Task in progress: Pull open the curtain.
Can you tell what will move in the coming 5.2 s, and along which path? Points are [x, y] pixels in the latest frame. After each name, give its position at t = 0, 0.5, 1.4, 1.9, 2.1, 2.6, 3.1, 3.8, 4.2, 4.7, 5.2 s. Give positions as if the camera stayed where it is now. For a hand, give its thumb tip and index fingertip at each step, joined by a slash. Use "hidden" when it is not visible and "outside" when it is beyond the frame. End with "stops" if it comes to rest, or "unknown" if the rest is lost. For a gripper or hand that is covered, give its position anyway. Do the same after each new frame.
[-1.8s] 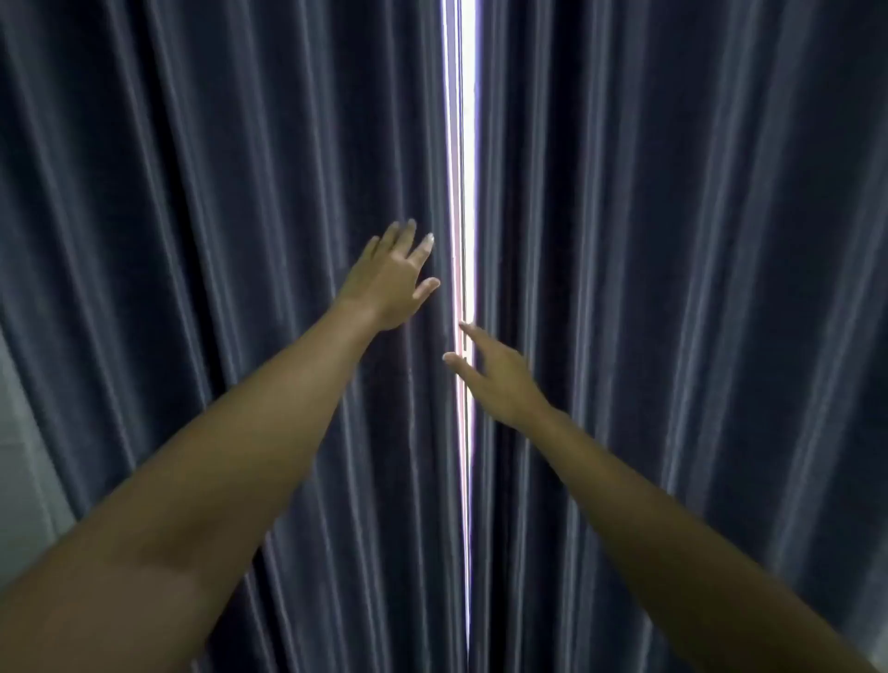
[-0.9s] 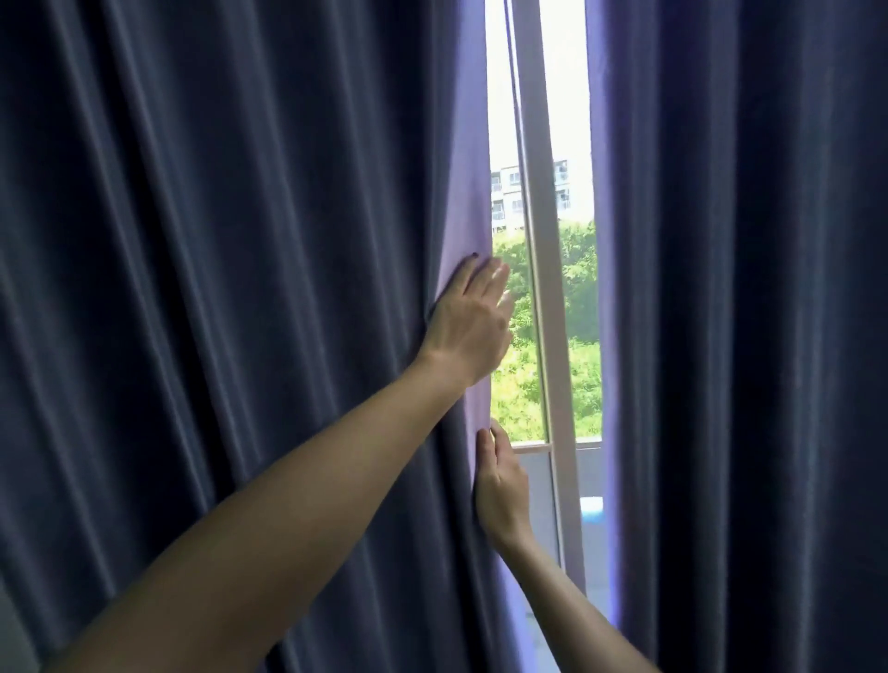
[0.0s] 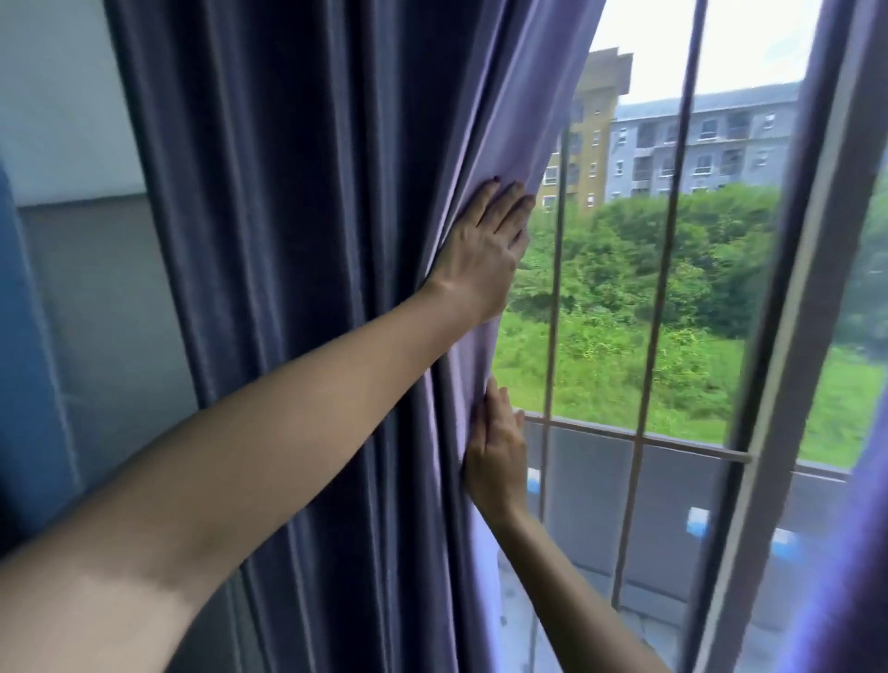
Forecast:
purple satin curtain: [361, 291] [272, 256] [230, 256] [225, 277] [229, 282] [246, 289] [251, 310] [220, 281] [162, 296] [179, 314] [222, 312]
left hand: [513, 258]/[531, 212] [350, 242]/[364, 193] [236, 288]/[249, 245] [238, 295]/[250, 255] [238, 292]/[255, 260] [290, 288]/[297, 293] [338, 332]/[342, 317] [276, 316]/[280, 308] [201, 307]/[203, 291] [236, 308]/[245, 301] [329, 286]/[328, 291]
right hand: [484, 408]/[484, 377] [318, 369]/[335, 341] [208, 350]/[228, 326] [202, 362]/[234, 335] [205, 367]/[241, 340] [247, 399]/[280, 369] [299, 436]/[330, 403] [254, 428]/[259, 385] [178, 411]/[185, 374] [168, 426]/[210, 386] [308, 419]/[333, 440]

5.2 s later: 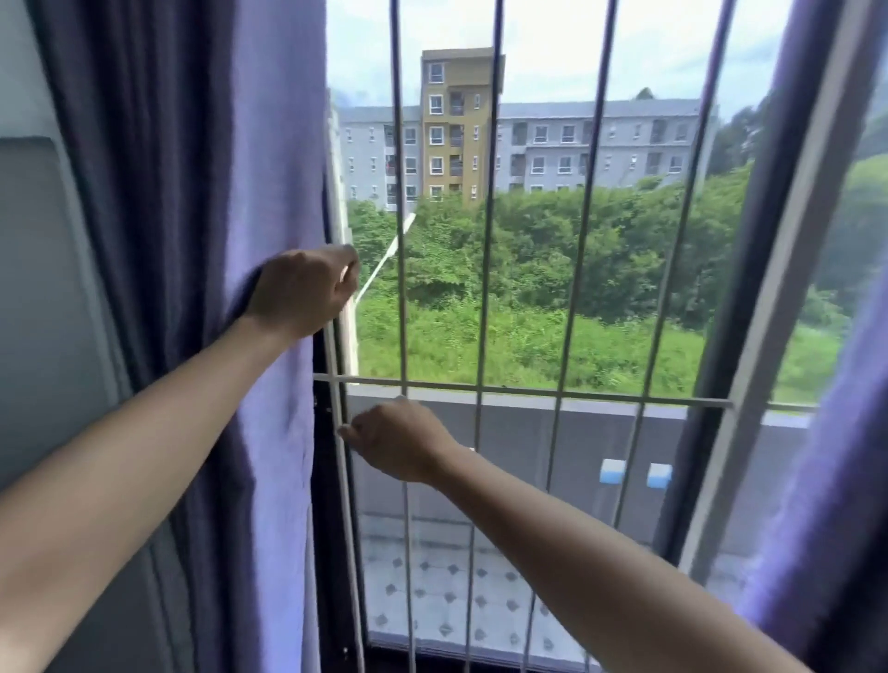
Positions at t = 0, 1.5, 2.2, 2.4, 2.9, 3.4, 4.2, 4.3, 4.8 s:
purple satin curtain: [832, 486] outside outside outside outside outside outside outside outside
left hand: [354, 264]/[344, 271] outside outside outside outside outside outside outside outside
right hand: [341, 420]/[367, 441] outside outside outside outside outside outside outside outside

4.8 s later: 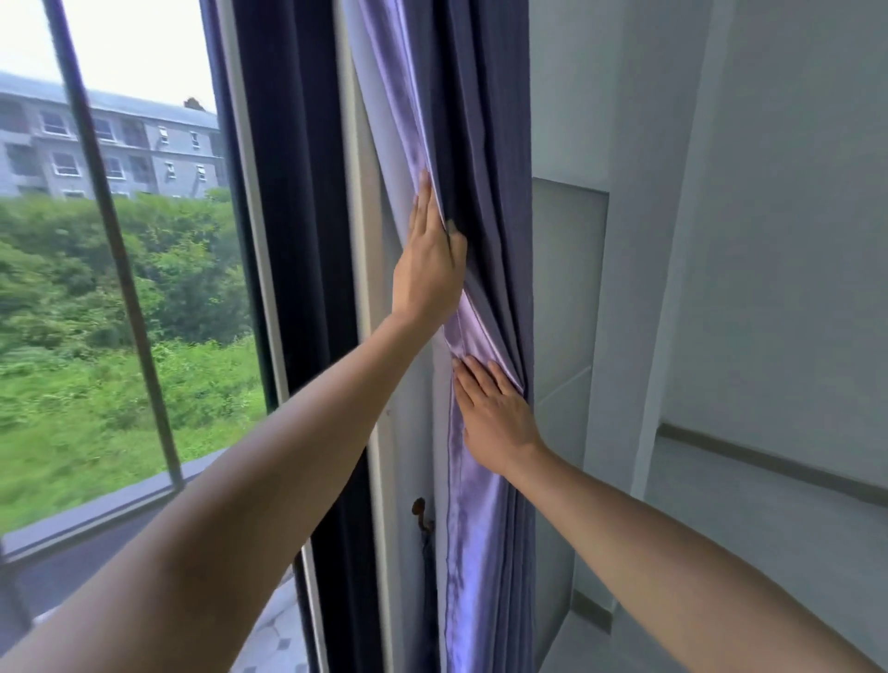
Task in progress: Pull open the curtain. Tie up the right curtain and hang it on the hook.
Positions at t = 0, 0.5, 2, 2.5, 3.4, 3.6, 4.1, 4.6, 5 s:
purple satin curtain: [483, 319] [432, 372] [385, 467] [409, 468] [380, 414] [392, 431] [392, 459] [402, 475] [404, 449]
left hand: [449, 227]/[432, 172] [416, 373]/[399, 317] [242, 462]/[138, 389] [227, 469]/[244, 419] [238, 614]/[267, 526] [252, 548]/[285, 521] [292, 522]/[275, 497] [272, 535]/[284, 518] [274, 524]/[280, 504]
right hand: [472, 428]/[465, 376] [417, 500]/[415, 500] [482, 530]/[467, 517] [480, 510]/[468, 495] [334, 603]/[317, 582] [325, 650]/[302, 625] outside outside [356, 434]/[395, 379]

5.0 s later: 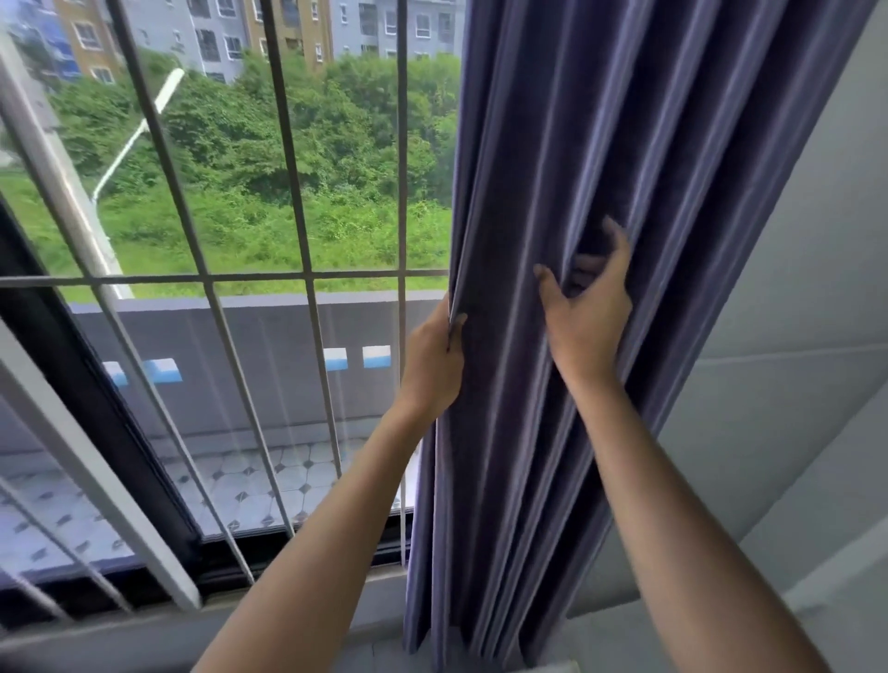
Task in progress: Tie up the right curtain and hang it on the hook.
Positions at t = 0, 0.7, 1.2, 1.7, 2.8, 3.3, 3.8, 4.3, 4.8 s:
left hand: [455, 313]/[464, 303] [491, 296]/[499, 291] [495, 259]/[485, 240] [539, 294]/[499, 257] [481, 302]/[490, 271] [476, 335]/[489, 285] [532, 336]/[500, 294] [477, 374]/[491, 303] [488, 376]/[502, 299]
right hand: [542, 266]/[601, 227] [504, 390]/[503, 378] [481, 443]/[471, 442] [479, 476]/[468, 479] [549, 303]/[559, 284] [501, 425]/[491, 412] [483, 441]/[470, 433] [565, 360]/[569, 332] [577, 333]/[576, 318]

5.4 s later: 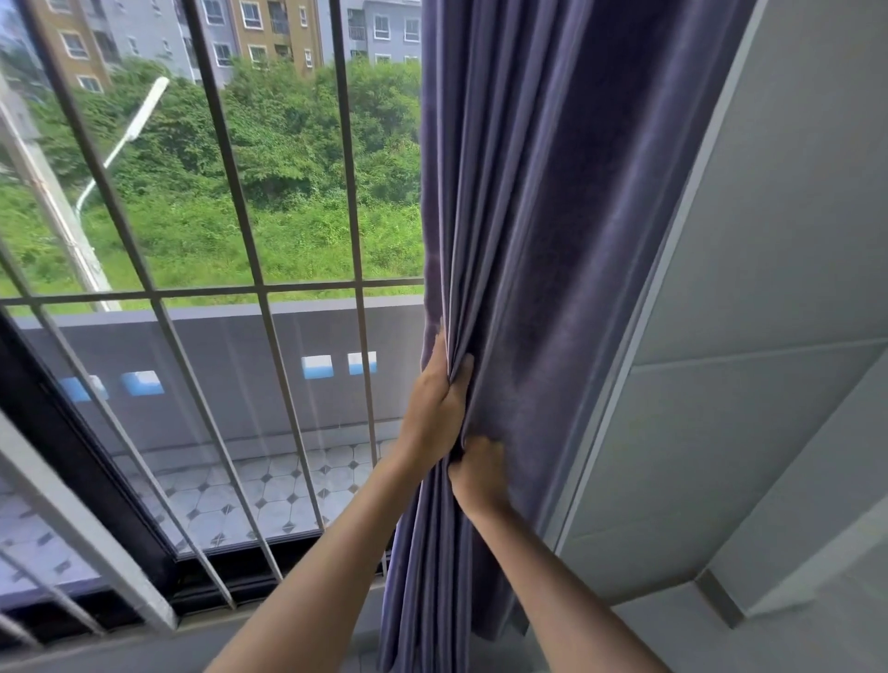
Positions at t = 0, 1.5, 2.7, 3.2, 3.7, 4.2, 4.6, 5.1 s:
purple satin curtain: [527, 298] [497, 299] [487, 306] [478, 311] [492, 311] [496, 319] [507, 316] [496, 310]
left hand: [469, 357]/[459, 326] [470, 393]/[469, 334] [466, 417]/[468, 350] [469, 423]/[469, 358] [480, 428]/[474, 363] [447, 396]/[434, 353] [462, 393]/[462, 367] [468, 416]/[464, 389]
right hand: [464, 449]/[454, 448] [511, 369]/[503, 353] [417, 504]/[456, 434] [457, 471]/[454, 462] [471, 455]/[472, 447] [484, 485]/[484, 501] [495, 485]/[493, 459] [473, 489]/[472, 453]

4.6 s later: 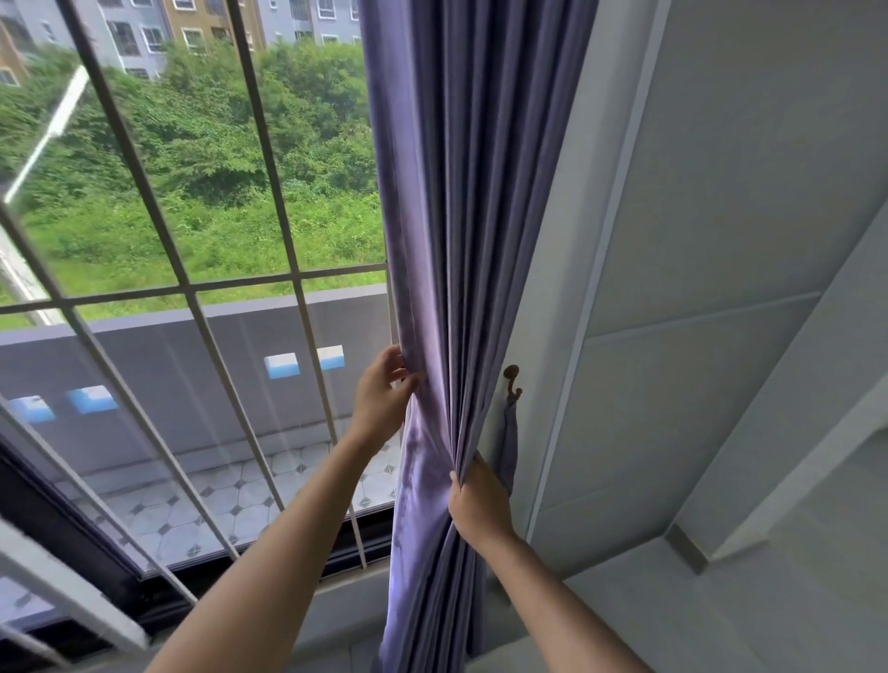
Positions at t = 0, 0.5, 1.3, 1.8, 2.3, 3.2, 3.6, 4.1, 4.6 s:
purple satin curtain: [455, 298] [444, 293] [442, 292] [447, 287] [455, 284] [473, 282] [478, 274] [485, 277] [479, 289]
left hand: [415, 380]/[413, 354] [423, 403]/[417, 376] [440, 421]/[439, 408] [460, 423]/[451, 408] [464, 410]/[466, 401] [491, 411]/[485, 403] [462, 410]/[466, 397] [489, 414]/[482, 406] [461, 410]/[455, 397]
right hand: [455, 469]/[453, 443] [434, 475]/[432, 439] [446, 475]/[439, 448] [449, 478]/[444, 443] [453, 440]/[451, 425] [469, 431]/[475, 414] [476, 419]/[483, 401] [482, 416]/[499, 392] [467, 414]/[475, 422]

